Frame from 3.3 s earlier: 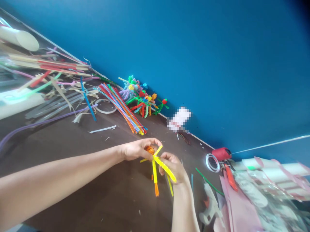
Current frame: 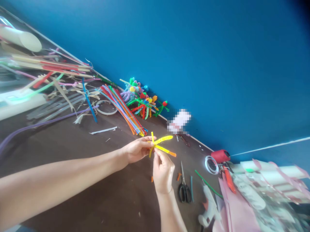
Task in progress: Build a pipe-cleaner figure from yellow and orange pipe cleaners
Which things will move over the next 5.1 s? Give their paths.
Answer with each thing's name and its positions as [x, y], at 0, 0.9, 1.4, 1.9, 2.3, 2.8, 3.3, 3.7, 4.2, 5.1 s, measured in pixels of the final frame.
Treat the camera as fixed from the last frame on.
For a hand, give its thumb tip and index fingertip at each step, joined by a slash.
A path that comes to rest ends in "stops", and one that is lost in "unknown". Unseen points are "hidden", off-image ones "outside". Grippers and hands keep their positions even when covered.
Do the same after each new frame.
yellow and orange pipe-cleaner figure: [155, 144] [154, 161] [156, 155] [154, 147] [154, 146] [155, 157] [153, 148] [154, 145] [154, 155] [155, 159]
left hand: [154, 145]/[155, 139] [155, 162]/[154, 159] [152, 154]/[153, 154] [153, 147]/[151, 147] [155, 145]/[152, 144] [152, 157]/[153, 155] [151, 148]/[150, 146] [155, 144]/[152, 142] [155, 155]/[156, 153] [153, 161]/[153, 165]
right hand: [158, 154]/[153, 148] [156, 162]/[156, 165] [160, 158]/[158, 162] [155, 155]/[151, 153] [157, 153]/[154, 155] [157, 158]/[160, 164] [155, 155]/[150, 152] [156, 153]/[151, 151] [157, 155]/[157, 159] [159, 160]/[156, 160]

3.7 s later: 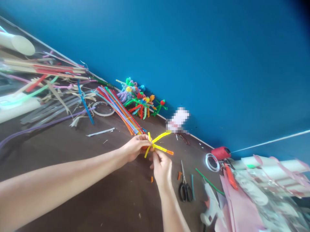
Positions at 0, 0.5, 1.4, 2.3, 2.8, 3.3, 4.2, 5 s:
yellow and orange pipe-cleaner figure: [153, 144] [153, 155] [154, 158] [154, 149] [153, 148] [156, 151] [154, 153] [153, 152]
left hand: [153, 143]/[150, 142] [154, 155]/[155, 152] [152, 161]/[152, 165] [155, 150]/[152, 151] [158, 149]/[154, 151] [158, 153]/[156, 152] [159, 157]/[155, 157] [155, 154]/[152, 156]
right hand: [155, 152]/[150, 151] [156, 155]/[156, 158] [158, 159]/[155, 160] [158, 155]/[158, 160] [176, 149]/[169, 149] [160, 151]/[159, 153] [165, 151]/[163, 152] [162, 154]/[160, 155]

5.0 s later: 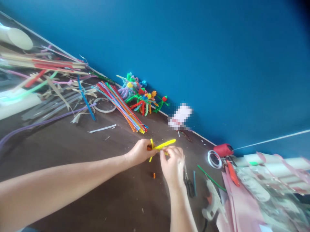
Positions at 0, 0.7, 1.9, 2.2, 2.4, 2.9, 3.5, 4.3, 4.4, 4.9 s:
yellow and orange pipe-cleaner figure: [155, 149] [156, 148] [153, 142] [155, 146] [153, 142] [154, 145] [155, 154] [152, 143] [152, 141] [154, 152]
left hand: [157, 151]/[155, 152] [160, 150]/[155, 152] [156, 143]/[155, 146] [156, 149]/[156, 150] [158, 143]/[155, 147] [157, 147]/[155, 148] [153, 157]/[152, 159] [157, 144]/[154, 147] [157, 142]/[154, 145] [156, 156]/[154, 157]
right hand: [164, 151]/[162, 152] [161, 152]/[160, 150] [158, 151]/[158, 148] [158, 150]/[158, 149] [159, 149]/[156, 147] [162, 149]/[161, 151] [162, 156]/[160, 155] [158, 151]/[154, 148] [159, 150]/[155, 148] [161, 156]/[163, 157]

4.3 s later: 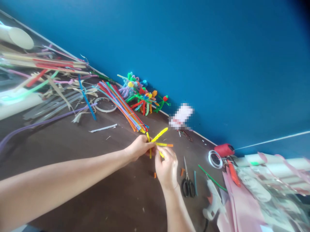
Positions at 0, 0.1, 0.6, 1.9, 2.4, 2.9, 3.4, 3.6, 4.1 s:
yellow and orange pipe-cleaner figure: [153, 142] [152, 141] [155, 151] [153, 141] [154, 146] [154, 140] [155, 148] [155, 151] [153, 142]
left hand: [158, 144]/[155, 147] [158, 142]/[155, 145] [157, 155]/[154, 156] [159, 143]/[156, 145] [160, 149]/[157, 151] [159, 141]/[155, 144] [158, 151]/[154, 152] [159, 154]/[154, 156] [156, 144]/[153, 149]
right hand: [159, 151]/[155, 148] [160, 150]/[156, 148] [162, 156]/[164, 157] [157, 152]/[154, 151] [161, 150]/[160, 149] [160, 149]/[158, 148] [162, 152]/[163, 154] [165, 152]/[164, 154] [162, 150]/[158, 150]

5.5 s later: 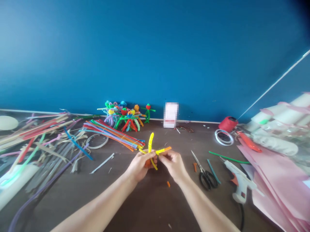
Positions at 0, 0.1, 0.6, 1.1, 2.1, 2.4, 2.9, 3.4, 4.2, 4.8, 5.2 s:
yellow and orange pipe-cleaner figure: [152, 153] [152, 154] [154, 159] [155, 160] [152, 156] [152, 157] [152, 158] [153, 160] [152, 159] [153, 159] [154, 161]
left hand: [156, 152]/[155, 153] [156, 154]/[155, 154] [159, 160]/[158, 161] [161, 162]/[159, 167] [160, 157]/[160, 157] [161, 158]/[160, 157] [161, 159]/[160, 160] [161, 162]/[158, 164] [159, 160]/[157, 162] [159, 161]/[158, 164] [162, 164]/[160, 166]
right hand: [160, 156]/[158, 158] [160, 156]/[159, 157] [161, 161]/[163, 161] [165, 160]/[162, 162] [164, 156]/[160, 153] [164, 158]/[160, 158] [163, 158]/[161, 161] [162, 162]/[161, 165] [162, 163]/[161, 166] [164, 164]/[163, 167] [160, 160]/[159, 159]

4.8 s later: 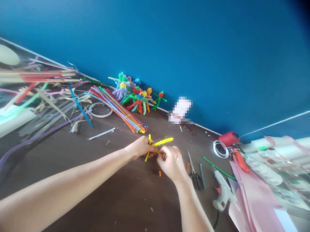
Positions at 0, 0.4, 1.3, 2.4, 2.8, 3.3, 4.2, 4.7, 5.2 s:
yellow and orange pipe-cleaner figure: [153, 146] [154, 149] [158, 151] [155, 153] [155, 152] [155, 152] [155, 147] [158, 139] [154, 136]
left hand: [159, 150]/[156, 152] [161, 154]/[158, 155] [164, 150]/[161, 154] [162, 150]/[161, 154] [162, 150]/[160, 154] [161, 150]/[160, 155] [155, 147]/[158, 144] [153, 129]/[158, 136] [156, 133]/[160, 134]
right hand: [162, 154]/[160, 157] [161, 149]/[159, 148] [162, 150]/[162, 148] [160, 150]/[158, 148] [160, 150]/[159, 148] [161, 149]/[158, 148] [167, 147]/[163, 143] [173, 142]/[171, 142] [162, 147]/[160, 145]

